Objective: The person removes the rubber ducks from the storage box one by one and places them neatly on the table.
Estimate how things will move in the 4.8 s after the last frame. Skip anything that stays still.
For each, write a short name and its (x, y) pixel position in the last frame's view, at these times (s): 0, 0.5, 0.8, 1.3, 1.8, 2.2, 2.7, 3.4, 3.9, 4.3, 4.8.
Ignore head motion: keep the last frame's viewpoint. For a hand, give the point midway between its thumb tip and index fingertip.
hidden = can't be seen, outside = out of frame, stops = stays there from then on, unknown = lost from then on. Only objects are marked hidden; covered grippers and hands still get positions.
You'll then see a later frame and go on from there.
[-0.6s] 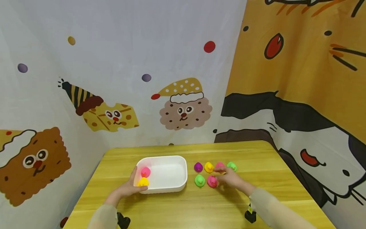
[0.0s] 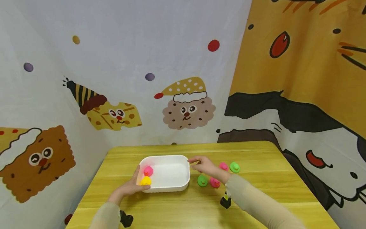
yellow rubber duck: (146, 181) (146, 181) (146, 181) (146, 181) (146, 181) (146, 183) (145, 182) (145, 182) (147, 181) (151, 176) (158, 172)
right hand: (190, 165) (166, 168) (155, 172) (148, 175) (145, 179) (145, 181) (144, 182) (144, 182) (146, 180) (151, 175) (159, 171)

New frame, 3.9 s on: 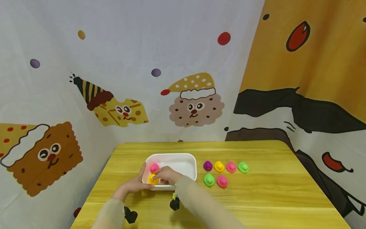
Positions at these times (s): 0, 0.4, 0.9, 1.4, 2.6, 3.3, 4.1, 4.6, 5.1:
yellow rubber duck: (153, 179) (157, 174) (164, 170) (172, 168) (201, 161) (219, 163) (232, 175) (236, 179) (236, 181)
right hand: (152, 178) (157, 173) (164, 169) (172, 166) (203, 158) (222, 161) (235, 173) (238, 176) (238, 179)

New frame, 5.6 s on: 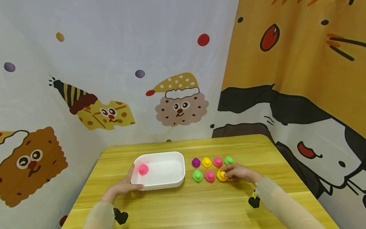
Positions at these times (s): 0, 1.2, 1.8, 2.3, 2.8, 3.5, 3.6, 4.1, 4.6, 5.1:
right hand: (224, 174) (224, 171) (203, 160) (175, 159) (155, 159) (146, 163) (145, 163) (142, 166) (140, 168) (140, 170)

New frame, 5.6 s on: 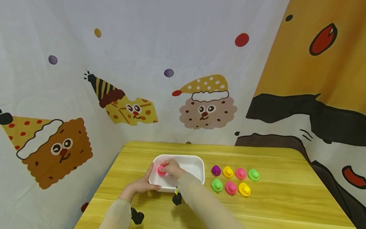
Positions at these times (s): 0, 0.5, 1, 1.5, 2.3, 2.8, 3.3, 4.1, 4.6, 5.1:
pink rubber duck: (162, 170) (165, 167) (174, 166) (182, 166) (201, 165) (215, 164) (228, 163) (243, 168) (249, 173) (257, 181)
right hand: (160, 170) (163, 166) (172, 166) (181, 165) (202, 164) (217, 163) (231, 162) (246, 167) (251, 172) (259, 180)

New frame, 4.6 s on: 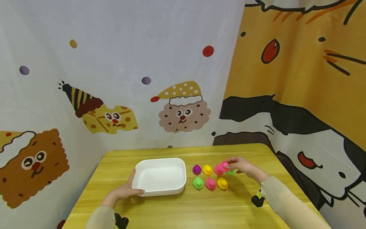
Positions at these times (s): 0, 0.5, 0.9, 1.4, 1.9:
pink rubber duck: (225, 167) (232, 173) (235, 179) (236, 182) (236, 183)
right hand: (226, 166) (234, 172) (236, 177) (237, 180) (237, 182)

